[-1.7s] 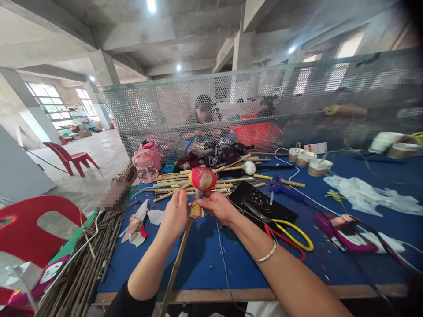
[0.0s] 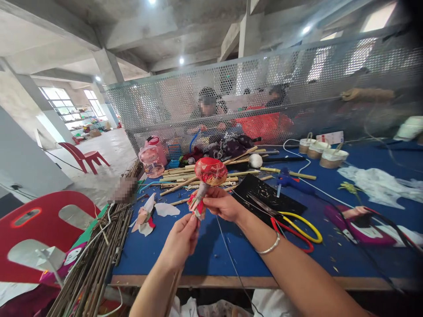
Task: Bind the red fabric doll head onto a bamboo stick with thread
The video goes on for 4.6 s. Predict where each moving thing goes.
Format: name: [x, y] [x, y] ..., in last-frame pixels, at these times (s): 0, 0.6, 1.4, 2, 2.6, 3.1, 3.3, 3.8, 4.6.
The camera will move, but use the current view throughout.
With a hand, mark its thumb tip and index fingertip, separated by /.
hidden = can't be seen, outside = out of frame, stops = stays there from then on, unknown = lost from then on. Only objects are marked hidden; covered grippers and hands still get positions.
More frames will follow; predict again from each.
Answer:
red fabric doll head on bamboo stick: [202, 190] [202, 188] [203, 191] [205, 184] [209, 185] [208, 189] [209, 186] [201, 182] [207, 185]
thin gray binding thread: [227, 248] [230, 251] [232, 249] [240, 246] [237, 243] [237, 243] [237, 241] [240, 245] [242, 250]
left hand: [197, 214]/[196, 227] [200, 211]/[196, 204] [195, 215]/[196, 225] [203, 195]/[201, 207] [204, 198]/[204, 209] [206, 188]/[207, 205] [206, 196]/[206, 207] [200, 196]/[200, 205] [210, 191]/[210, 193]
right hand: [203, 201]/[195, 197] [195, 198]/[196, 200] [204, 208]/[196, 202] [202, 199]/[206, 201] [203, 196]/[203, 195] [204, 201]/[205, 200] [205, 196]/[206, 195] [207, 192]/[211, 191] [204, 199]/[203, 197]

